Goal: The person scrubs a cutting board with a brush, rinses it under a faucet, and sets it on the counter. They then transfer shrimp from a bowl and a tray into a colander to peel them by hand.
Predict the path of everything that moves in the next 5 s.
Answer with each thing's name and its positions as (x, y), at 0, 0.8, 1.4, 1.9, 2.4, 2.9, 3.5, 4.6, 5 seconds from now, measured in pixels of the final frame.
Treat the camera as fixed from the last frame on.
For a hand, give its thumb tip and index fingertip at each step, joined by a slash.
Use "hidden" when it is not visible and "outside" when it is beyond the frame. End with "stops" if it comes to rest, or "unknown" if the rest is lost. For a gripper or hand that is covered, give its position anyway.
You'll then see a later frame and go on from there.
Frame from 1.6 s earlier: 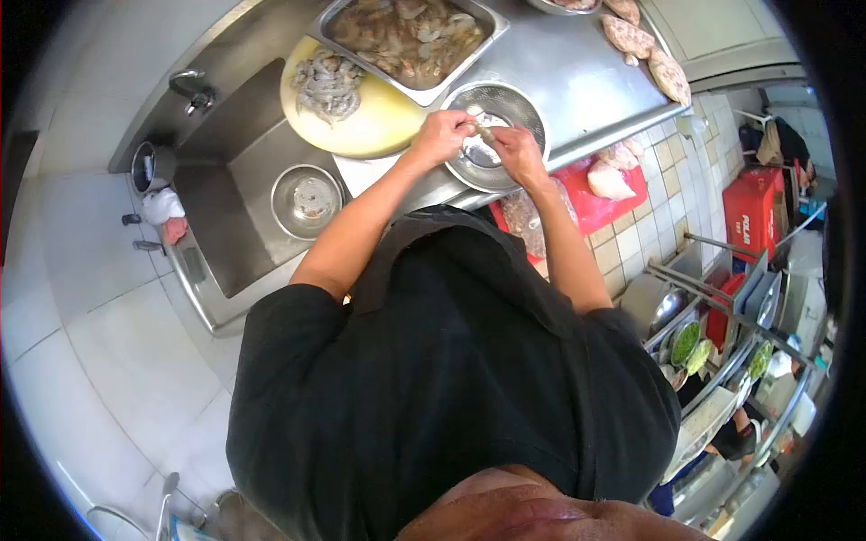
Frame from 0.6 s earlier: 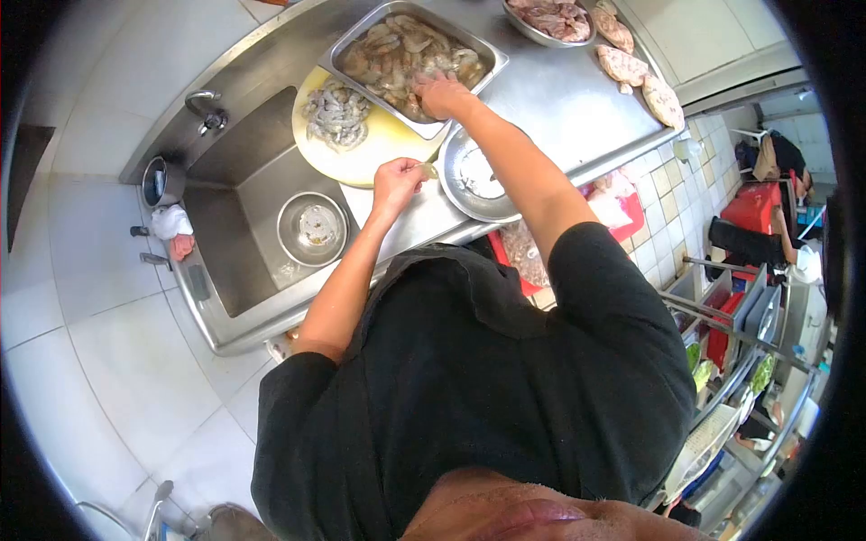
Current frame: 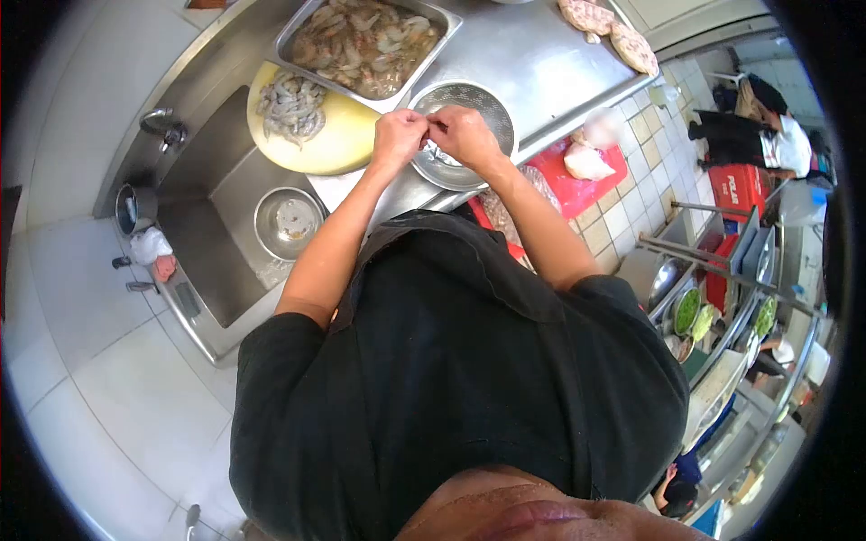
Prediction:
raw shrimp: (429, 124) (439, 122) (450, 124) (454, 135) (452, 118) (457, 127) (456, 132) (450, 134) (445, 146)
left hand: (423, 122)/(426, 128) (431, 121)/(433, 118) (444, 124)/(448, 122) (447, 128)/(451, 123) (456, 123)/(453, 113) (456, 135)/(459, 124) (454, 143)/(459, 141) (445, 145)/(451, 135) (434, 149)/(437, 145)
right hand: (434, 125)/(432, 121) (448, 123)/(443, 120) (458, 126)/(454, 123) (464, 140)/(461, 142) (462, 119)/(462, 113) (463, 128)/(461, 130) (463, 137)/(461, 134) (462, 132)/(457, 131) (460, 145)/(456, 139)

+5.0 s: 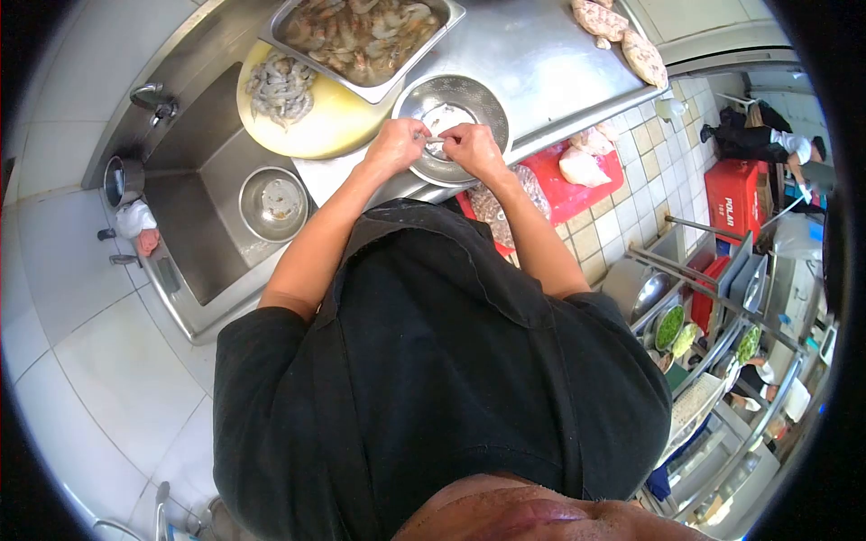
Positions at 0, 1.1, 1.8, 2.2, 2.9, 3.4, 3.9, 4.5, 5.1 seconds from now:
raw shrimp: (433, 139) (316, 109) (320, 111) stops
raw shrimp: hidden hidden (407, 83) (457, 135) (470, 130) (442, 127) (434, 129) (438, 129) (444, 118)
left hand: (421, 142)/(425, 138) (329, 105)/(317, 98) (399, 72)/(398, 69) (414, 120)/(416, 114) (451, 134)/(453, 130) (435, 124)/(437, 122) (435, 132)/(437, 134) (431, 123)/(434, 116) (442, 126)/(442, 116)
right hand: (448, 140)/(445, 134) (450, 131)/(449, 127) (427, 95)/(428, 65) (468, 127)/(464, 120) (479, 138)/(479, 126) (448, 131)/(449, 122) (441, 134)/(438, 123) (448, 136)/(445, 136) (453, 120)/(451, 114)

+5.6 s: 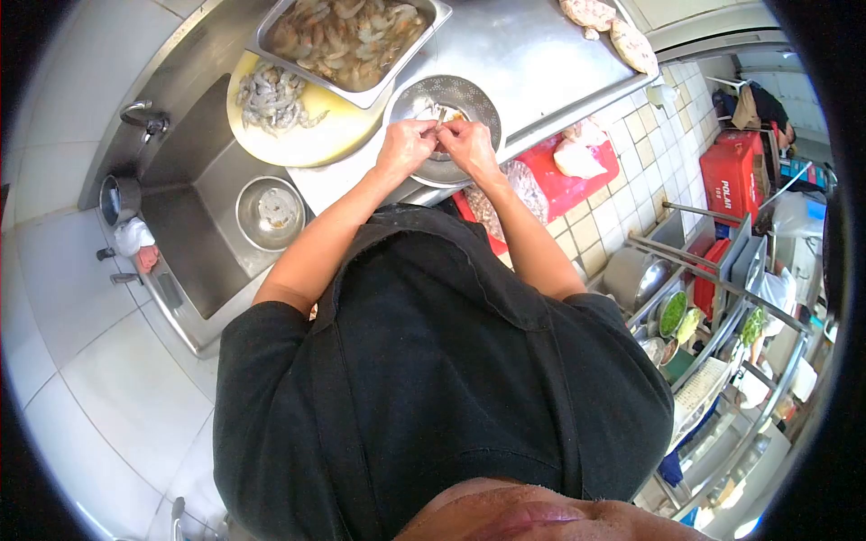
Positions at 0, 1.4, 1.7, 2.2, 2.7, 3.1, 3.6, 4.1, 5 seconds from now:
raw shrimp: (440, 123) (429, 141) (409, 131) (397, 132) (394, 139) (384, 144) (309, 101) hidden hidden
left hand: (433, 135)/(436, 123) (412, 141)/(418, 136) (417, 146)/(416, 129) (394, 145)/(385, 123) (390, 143)/(381, 117) (382, 150)/(373, 123) (317, 104)/(312, 86) (375, 95)/(370, 77) (366, 85)/(369, 67)
right hand: (441, 130)/(441, 132) (454, 142)/(445, 134) (444, 135)/(442, 125) (456, 119)/(455, 117) (406, 136)/(398, 128) (391, 146)/(384, 137) (439, 132)/(437, 125) (447, 132)/(445, 122) (395, 88)/(392, 69)

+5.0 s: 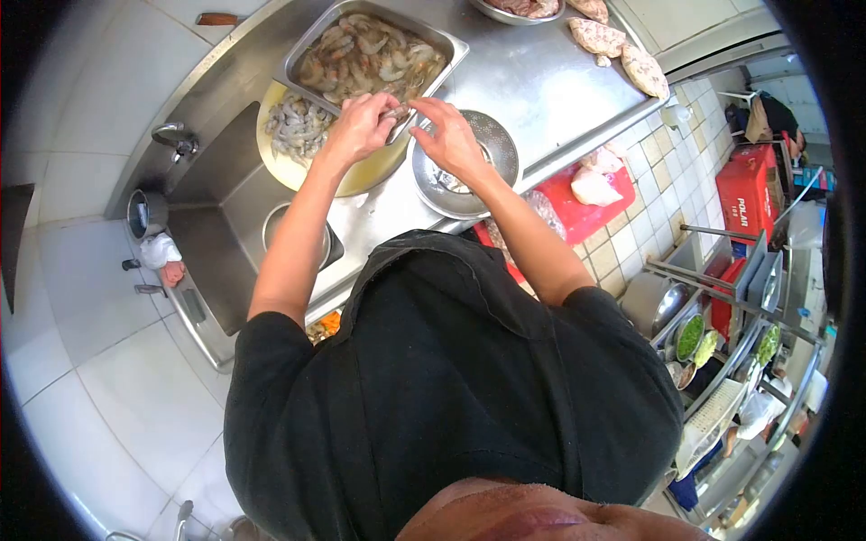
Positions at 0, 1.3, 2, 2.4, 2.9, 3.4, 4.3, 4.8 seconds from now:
raw shrimp: (399, 114) (439, 166) (446, 149) (444, 156) (446, 164) (421, 163) hidden hidden
raw shrimp: hidden hidden hidden hidden hidden hidden (382, 117) (423, 113)
left hand: (390, 121)/(393, 104) (436, 166)/(441, 168) (454, 161)/(451, 143) (442, 166)/(443, 156) (439, 179)/(446, 162) (413, 175)/(421, 163) (377, 110)/(372, 105) (429, 118)/(430, 108)
right hand: (417, 125)/(414, 106) (452, 163)/(452, 159) (455, 149)/(457, 145) (446, 162)/(447, 160) (457, 157)/(459, 158) (430, 168)/(420, 156) (462, 170)/(462, 163) (431, 124)/(433, 109)

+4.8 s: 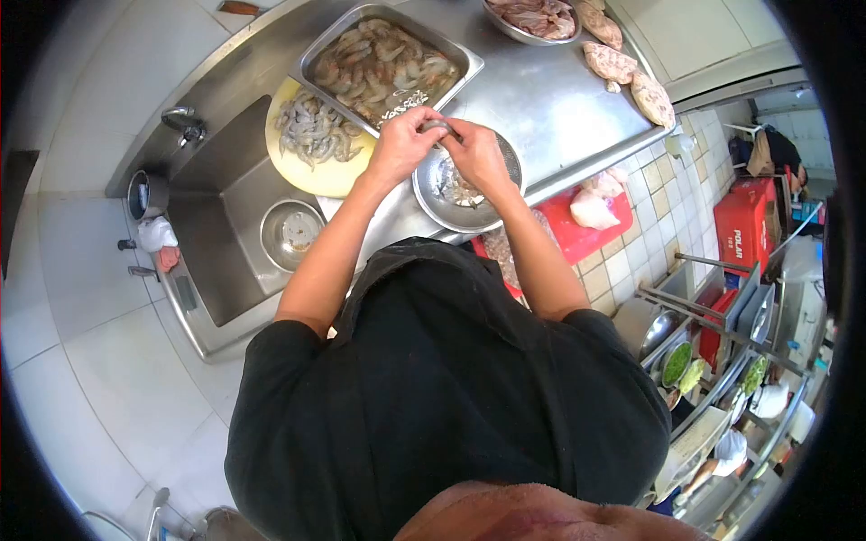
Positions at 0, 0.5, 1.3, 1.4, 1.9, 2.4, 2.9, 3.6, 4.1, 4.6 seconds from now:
raw shrimp: (434, 124) (440, 156) (439, 148) (446, 152) (453, 156) (452, 164) (444, 161) hidden hidden hidden
raw shrimp: hidden hidden hidden hidden hidden hidden hidden (396, 96) (454, 130) (457, 153)
left hand: (440, 130)/(441, 119) (438, 157)/(444, 156) (436, 144)/(438, 135) (438, 149)/(438, 142) (450, 163)/(452, 152) (444, 176)/(449, 161) (426, 176)/(430, 164) (397, 99)/(393, 89) (448, 131)/(450, 125) (451, 157)/(457, 160)
right hand: (441, 136)/(444, 122) (465, 167)/(469, 151) (464, 172)/(462, 169) (461, 166)/(463, 157) (458, 158)/(458, 154) (462, 165)/(461, 163) (456, 162)/(459, 153) (457, 170)/(455, 165) (456, 140)/(457, 130) (463, 161)/(463, 148)

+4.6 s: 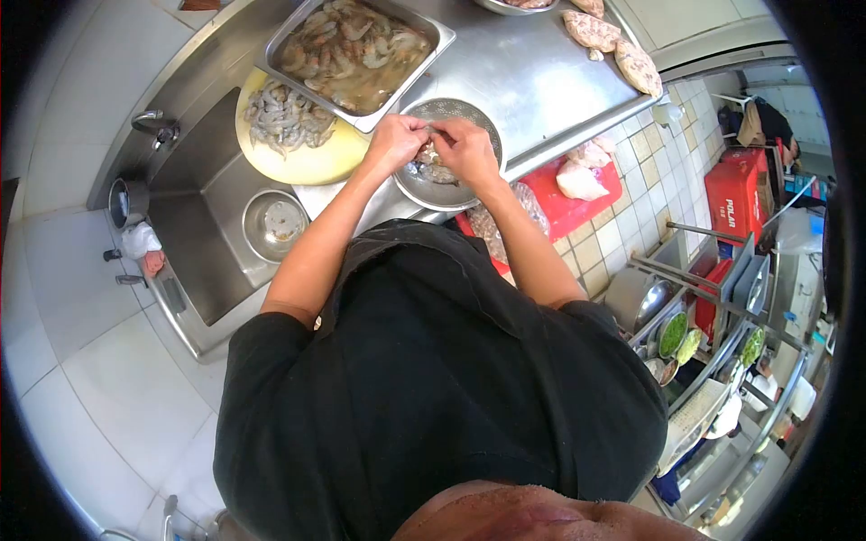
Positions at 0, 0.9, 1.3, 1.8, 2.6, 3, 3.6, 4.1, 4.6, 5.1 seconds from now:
raw shrimp: (430, 130) (435, 133) (433, 136) (438, 139) (319, 146) stops
raw shrimp: hidden hidden hidden hidden hidden (348, 100) (422, 129) (427, 139) (431, 137) (439, 133)
left hand: (425, 134)/(431, 137) (427, 136)/(435, 129) (422, 147)/(425, 145) (424, 143)/(428, 140) (345, 103)/(343, 106) (342, 101)/(346, 93) (413, 123)/(419, 127) (425, 136)/(429, 142) (423, 130)/(428, 126) (430, 134)/(435, 130)
right hand: (436, 137)/(436, 124) (440, 134)/(435, 126) (445, 139)/(441, 130) (460, 139)/(458, 131) (358, 140)/(358, 125) (402, 124)/(400, 114) (434, 135)/(431, 126) (434, 139)/(433, 126) (440, 131)/(434, 131) (438, 137)/(435, 134)

